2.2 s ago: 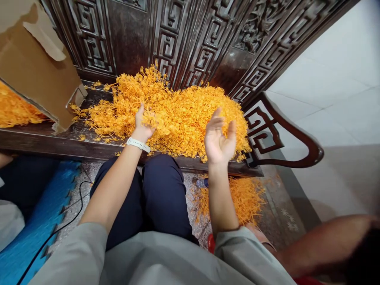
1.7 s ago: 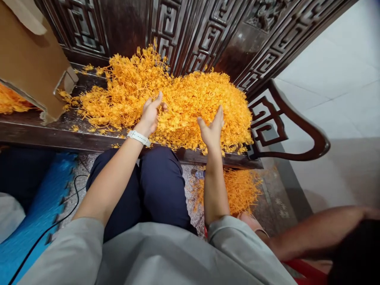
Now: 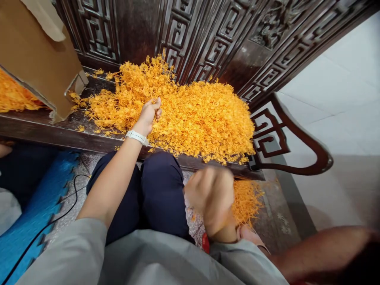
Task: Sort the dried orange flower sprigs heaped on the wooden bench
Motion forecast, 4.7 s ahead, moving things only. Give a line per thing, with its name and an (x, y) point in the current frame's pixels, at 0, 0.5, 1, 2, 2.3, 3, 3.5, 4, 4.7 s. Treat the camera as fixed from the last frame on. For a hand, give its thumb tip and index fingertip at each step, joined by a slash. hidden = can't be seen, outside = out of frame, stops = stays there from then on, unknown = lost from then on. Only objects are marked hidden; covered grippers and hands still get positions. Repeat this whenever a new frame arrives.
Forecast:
orange flower sprig: (157, 111) (163, 120) (148, 109) (153, 109) (162, 113) (143, 111) (163, 114) (178, 120) (181, 129)
left hand: (160, 98)/(157, 104) (166, 102)/(164, 107) (146, 91)/(147, 101) (158, 92)/(156, 104) (166, 98)/(165, 106) (148, 99)/(143, 99) (168, 101)/(164, 104) (180, 105)/(174, 111) (183, 117)/(179, 118)
right hand: (210, 222)/(185, 216) (172, 136)/(173, 145) (193, 189)/(174, 189) (237, 153)/(192, 145) (195, 142)/(194, 139) (202, 145)/(194, 151) (248, 112)/(236, 104) (183, 130)/(185, 126) (188, 121)/(180, 128)

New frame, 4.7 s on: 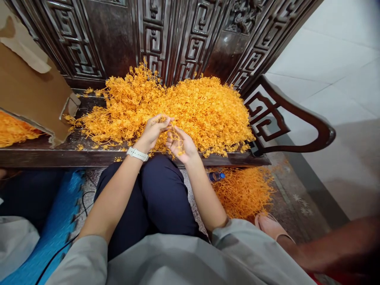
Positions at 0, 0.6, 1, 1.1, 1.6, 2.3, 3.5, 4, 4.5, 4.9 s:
orange flower sprig: (172, 131) (155, 121) (163, 125) (165, 125) (156, 128) (150, 131) (113, 116) (142, 121) (132, 120) (130, 122)
left hand: (171, 120)/(168, 122) (160, 114)/(157, 119) (163, 112)/(162, 119) (164, 112)/(162, 119) (153, 110)/(153, 117) (145, 109)/(145, 116) (111, 104)/(111, 115) (135, 110)/(133, 118) (128, 111)/(126, 119) (125, 112)/(124, 120)
right hand: (176, 123)/(171, 131) outside/(158, 270) (206, 126)/(202, 119) (175, 138)/(176, 135) (152, 146)/(159, 142) (142, 174)/(152, 182) (193, 141)/(191, 157) (198, 122)/(190, 121) (153, 175)/(153, 183) (233, 124)/(205, 124)

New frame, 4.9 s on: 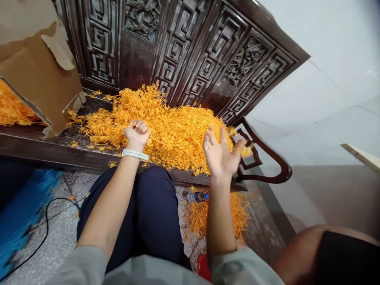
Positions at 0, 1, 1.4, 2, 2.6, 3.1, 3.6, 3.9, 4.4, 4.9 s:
orange flower sprig: (138, 129) (151, 135) (141, 131) (156, 140) (133, 128) (151, 135) (148, 137) (148, 144) (172, 124) (154, 98)
left hand: (135, 120)/(133, 126) (148, 124)/(145, 131) (142, 123)/(140, 127) (148, 125)/(149, 133) (130, 118)/(127, 124) (144, 122)/(141, 129) (144, 124)/(141, 131) (147, 122)/(144, 129) (169, 94)/(169, 114) (157, 89)/(158, 94)
right hand: (230, 148)/(207, 144) (172, 150)/(171, 156) (125, 268)/(130, 261) (174, 145)/(167, 147) (164, 188)/(167, 193) (144, 202)/(156, 221) (189, 145)/(181, 155) (153, 159)/(158, 171) (179, 146)/(168, 164) (211, 143)/(198, 152)

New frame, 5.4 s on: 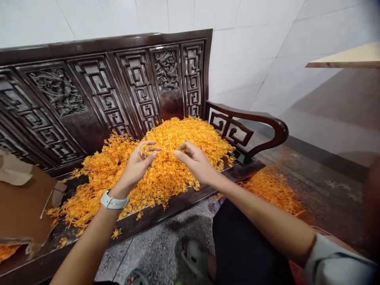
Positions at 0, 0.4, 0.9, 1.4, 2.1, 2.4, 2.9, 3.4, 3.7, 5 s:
orange flower sprig: (156, 150) (177, 168) (161, 165) (166, 168) (181, 173) (186, 182) (195, 177) (190, 180) outside hidden
left hand: (160, 149)/(156, 144) (161, 163)/(167, 150) (154, 169)/(147, 161) (161, 167)/(161, 165) (175, 175)/(176, 172) (176, 188)/(183, 192) (180, 178)/(178, 187) (174, 170)/(167, 168) (144, 162)/(141, 160) (162, 169)/(156, 149)
right hand: (172, 152)/(177, 155) (172, 155)/(173, 163) (163, 164)/(167, 164) (177, 173)/(171, 162) (180, 184)/(175, 170) (186, 183)/(175, 173) (189, 160)/(193, 156) (178, 167)/(181, 166) (177, 277)/(181, 277) unknown

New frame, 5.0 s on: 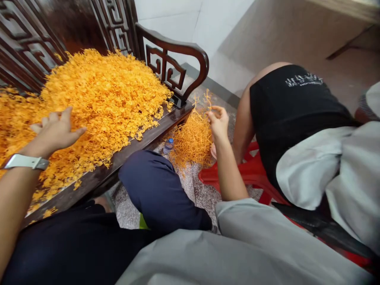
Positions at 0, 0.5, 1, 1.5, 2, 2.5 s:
left hand: (90, 131)/(69, 106) (55, 127)/(40, 120) (55, 154)/(47, 151) (49, 157)/(36, 150) (54, 159)/(45, 154) (57, 164)/(24, 156)

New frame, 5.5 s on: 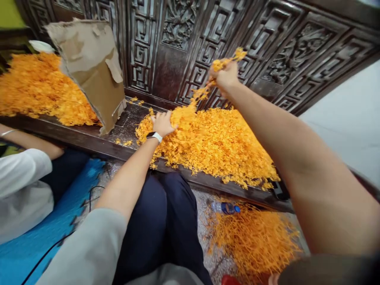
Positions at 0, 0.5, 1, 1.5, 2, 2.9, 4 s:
long orange flower sprig: (217, 70) (241, 76) (286, 89) (241, 153) (238, 158) (221, 153) (213, 141)
left hand: (174, 128)/(170, 116) (157, 126)/(150, 114) (249, 108)/(238, 106) (226, 153)/(214, 155) (222, 160)/(210, 161) (224, 160)/(220, 152) (224, 140)/(212, 144)

